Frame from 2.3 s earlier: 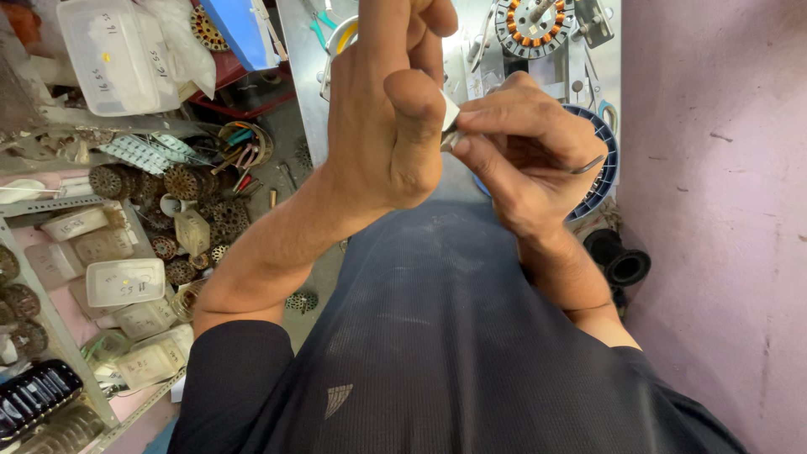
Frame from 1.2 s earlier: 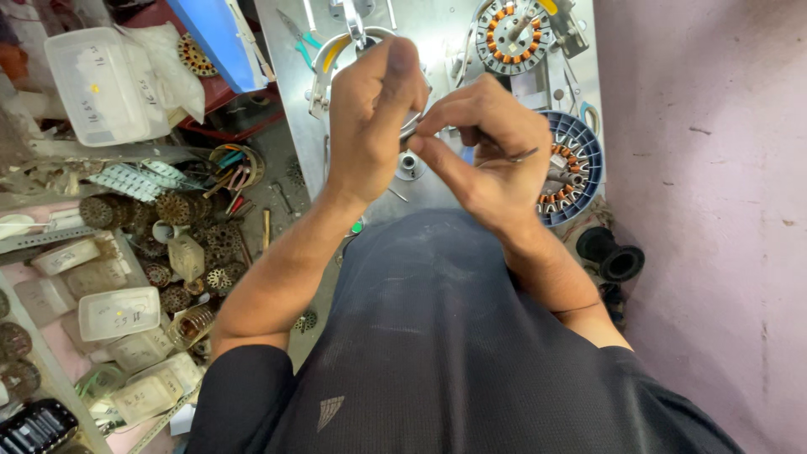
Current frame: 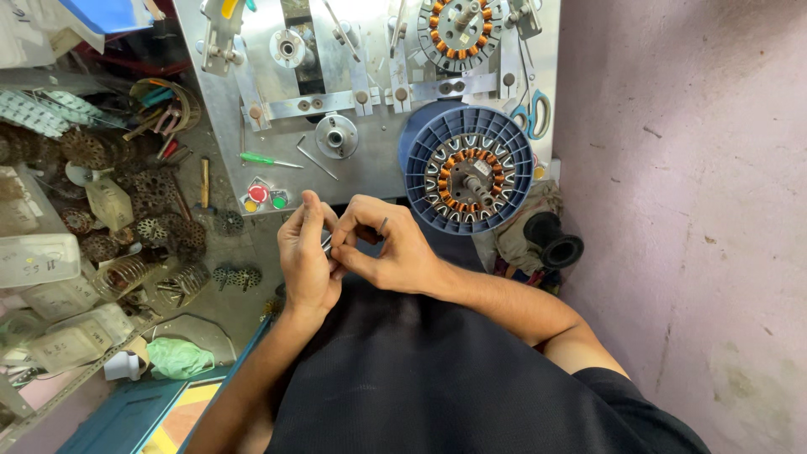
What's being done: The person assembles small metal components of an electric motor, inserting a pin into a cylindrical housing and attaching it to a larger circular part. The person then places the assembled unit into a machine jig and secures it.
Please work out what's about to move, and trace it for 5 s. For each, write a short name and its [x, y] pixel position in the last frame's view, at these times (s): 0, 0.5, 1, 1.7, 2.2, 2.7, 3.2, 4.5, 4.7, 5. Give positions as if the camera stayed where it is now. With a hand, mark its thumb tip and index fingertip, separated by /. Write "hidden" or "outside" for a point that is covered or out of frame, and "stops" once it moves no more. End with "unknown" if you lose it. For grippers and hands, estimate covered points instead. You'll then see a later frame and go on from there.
small slotted metal block: [327, 242] [343, 253] [347, 253] [321, 237] [275, 233] [259, 229] [253, 225] [274, 223] [284, 220] [285, 219]
dark L-shaped hex key: [381, 228] [388, 229] [388, 236] [361, 187] [298, 232] [271, 237] [264, 241] [265, 266] [274, 259] [274, 263]
left hand: [303, 196]/[329, 235] [317, 206]/[349, 238] [324, 205]/[352, 236] [292, 184]/[322, 230] [238, 178]/[274, 224] [220, 171]/[260, 215] [215, 170]/[259, 212] [243, 158]/[277, 208] [254, 157]/[289, 206] [258, 153]/[295, 206]
right hand: [340, 250]/[341, 244] [360, 262]/[366, 253] [369, 250]/[371, 248] [360, 198]/[336, 182] [285, 230]/[283, 213] [254, 234]/[258, 218] [248, 240]/[244, 225] [252, 254]/[241, 245] [254, 267]/[266, 246] [277, 257]/[248, 248]

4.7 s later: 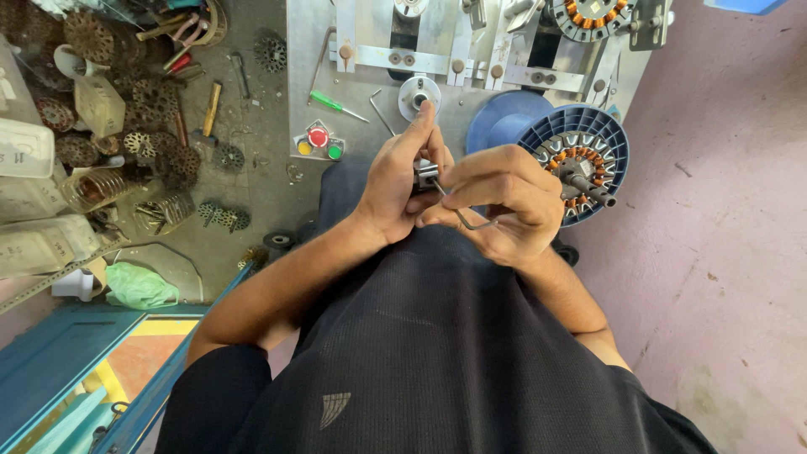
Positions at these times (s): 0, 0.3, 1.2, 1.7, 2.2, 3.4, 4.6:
small slotted metal block: [426, 175] [427, 175] [437, 180] [441, 184] [437, 188] [458, 181] [430, 136]
dark L-shaped hex key: [458, 211] [456, 215] [470, 219] [479, 236] [475, 222] [504, 223] [464, 169]
left hand: [418, 106]/[435, 163] [424, 103]/[439, 165] [432, 116]/[450, 174] [442, 118]/[455, 175] [440, 112]/[442, 176] [445, 150]/[449, 177] [399, 103]/[436, 144]
right hand: [428, 215]/[456, 196] [449, 209]/[444, 194] [464, 211]/[455, 200] [459, 228]/[477, 209] [461, 209]/[463, 206] [453, 194]/[470, 157] [490, 178]/[490, 156]

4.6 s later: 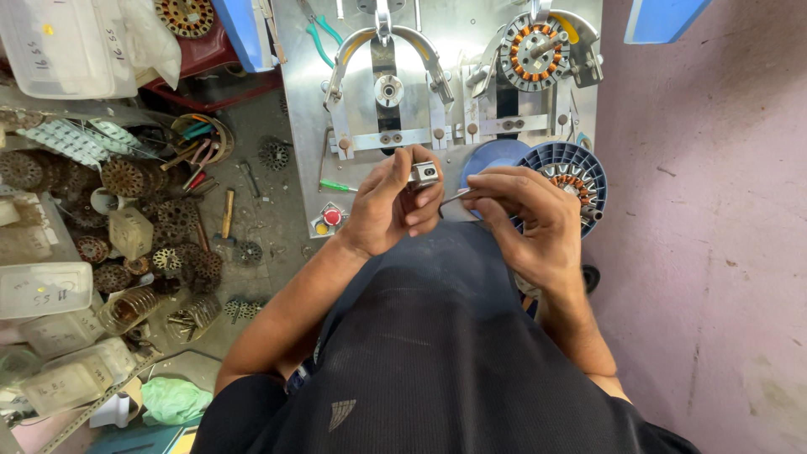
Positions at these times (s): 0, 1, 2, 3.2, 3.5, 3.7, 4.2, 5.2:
small slotted metal block: [424, 174] [437, 179] [432, 180] [437, 175] [439, 178] [440, 181] [451, 203] [456, 211]
dark L-shaped hex key: [456, 195] [466, 212] [460, 220] [460, 219] [462, 220] [470, 214] [475, 210] [477, 213]
left hand: [394, 154]/[430, 179] [423, 184]/[450, 178] [434, 172]/[438, 184] [453, 188]/[442, 167] [457, 195]/[445, 165] [457, 207]/[449, 166] [465, 227]/[446, 186] [472, 236]/[458, 189]
right hand: [479, 199]/[475, 181] [468, 203]/[464, 176] [459, 209]/[453, 183] [468, 197]/[456, 171] [470, 199]/[459, 173] [469, 197]/[463, 172] [475, 211]/[470, 185] [480, 207]/[476, 186]

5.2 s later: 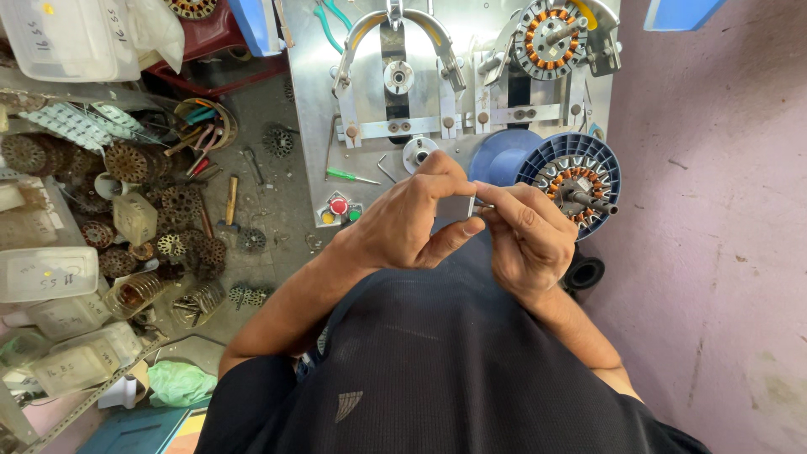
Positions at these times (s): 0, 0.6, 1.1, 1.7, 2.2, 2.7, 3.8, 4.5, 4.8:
small slotted metal block: [463, 207] [455, 208] [460, 201] [449, 191] [447, 187] [462, 211] [465, 201] [464, 201] [488, 192]
dark L-shaped hex key: [484, 208] [478, 209] [479, 222] [480, 206] [497, 212] [550, 195] [550, 187] [537, 197] [611, 187]
left hand: [479, 232]/[465, 184] [478, 228]/[460, 181] [474, 229]/[465, 182] [457, 198]/[454, 178] [449, 196]/[448, 171] [473, 232]/[463, 180] [474, 223]/[475, 174] [476, 217]/[475, 190] [498, 193]/[497, 185]
right hand: [487, 202]/[483, 181] [482, 209]/[477, 185] [487, 213]/[477, 187] [484, 201]/[485, 182] [507, 206]/[507, 203] [523, 213]/[497, 200] [522, 199]/[501, 188] [528, 201]/[513, 188] [612, 180]/[629, 177]

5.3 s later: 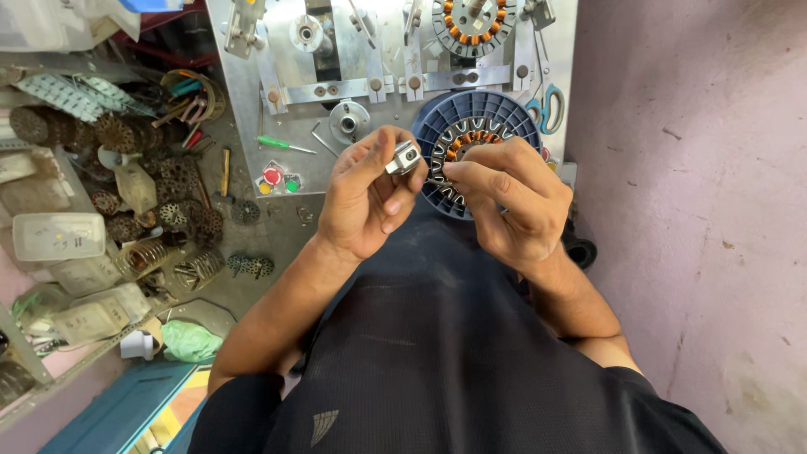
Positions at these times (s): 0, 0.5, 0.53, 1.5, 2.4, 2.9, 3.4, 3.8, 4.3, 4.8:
small slotted metal block: [403, 158] [378, 177] [374, 176] [254, 172] [245, 163] [268, 130] [299, 132] [290, 144] [273, 119] [289, 138]
dark L-shaped hex key: [462, 177] [399, 177] [395, 176] [304, 143] [317, 139] [325, 136] [314, 132] [313, 141] [303, 125] [298, 135]
left hand: [376, 132]/[409, 150] [363, 152]/[383, 163] [359, 152]/[377, 163] [235, 150]/[249, 156] [213, 147]/[230, 146] [244, 111]/[254, 119] [282, 113]/[287, 118] [273, 118]/[280, 126] [263, 118]/[275, 113] [271, 115]/[283, 123]
right hand: [459, 170]/[455, 163] [412, 158]/[401, 156] [408, 158]/[395, 157] [289, 180]/[282, 146] [260, 179]/[242, 137] [295, 147]/[291, 102] [345, 127]/[284, 86] [354, 139]/[285, 97] [337, 140]/[279, 84] [335, 129]/[271, 92]

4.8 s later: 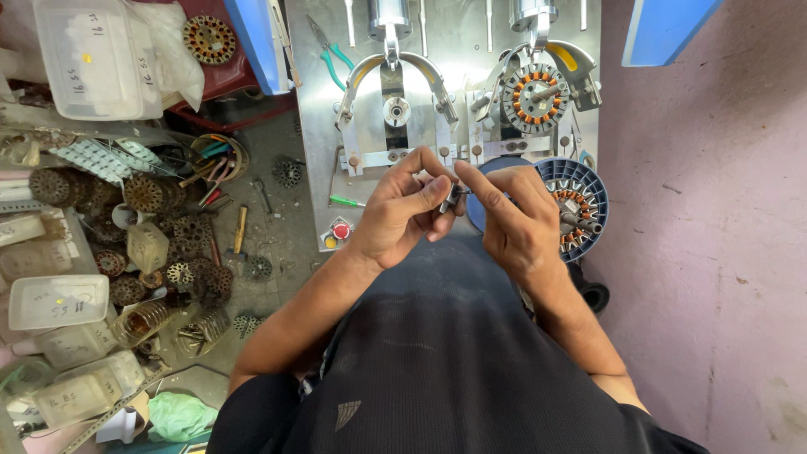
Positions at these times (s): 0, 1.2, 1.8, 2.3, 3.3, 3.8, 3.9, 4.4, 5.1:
small slotted metal block: [449, 194] [423, 185] [403, 179] [436, 219] [631, 221] [606, 227] [599, 231] [544, 247] [481, 216]
copper-wound stator with shaft: [565, 213] [565, 213] [565, 213] [565, 213] [570, 211] [589, 223] [575, 227] [492, 251] [423, 233]
left hand: [439, 177]/[441, 183] [433, 178]/[433, 178] [391, 161]/[406, 172] [438, 194]/[451, 196] [573, 198]/[563, 199] [595, 230]/[571, 216] [579, 236]/[554, 221] [501, 268]/[488, 244] [407, 170]/[427, 198]
right hand: [488, 188]/[464, 160] [456, 200]/[450, 179] [452, 193]/[452, 189] [445, 220]/[446, 199] [628, 236]/[651, 212] [604, 241]/[627, 213] [598, 243]/[622, 215] [533, 257]/[557, 230] [482, 224]/[478, 198]

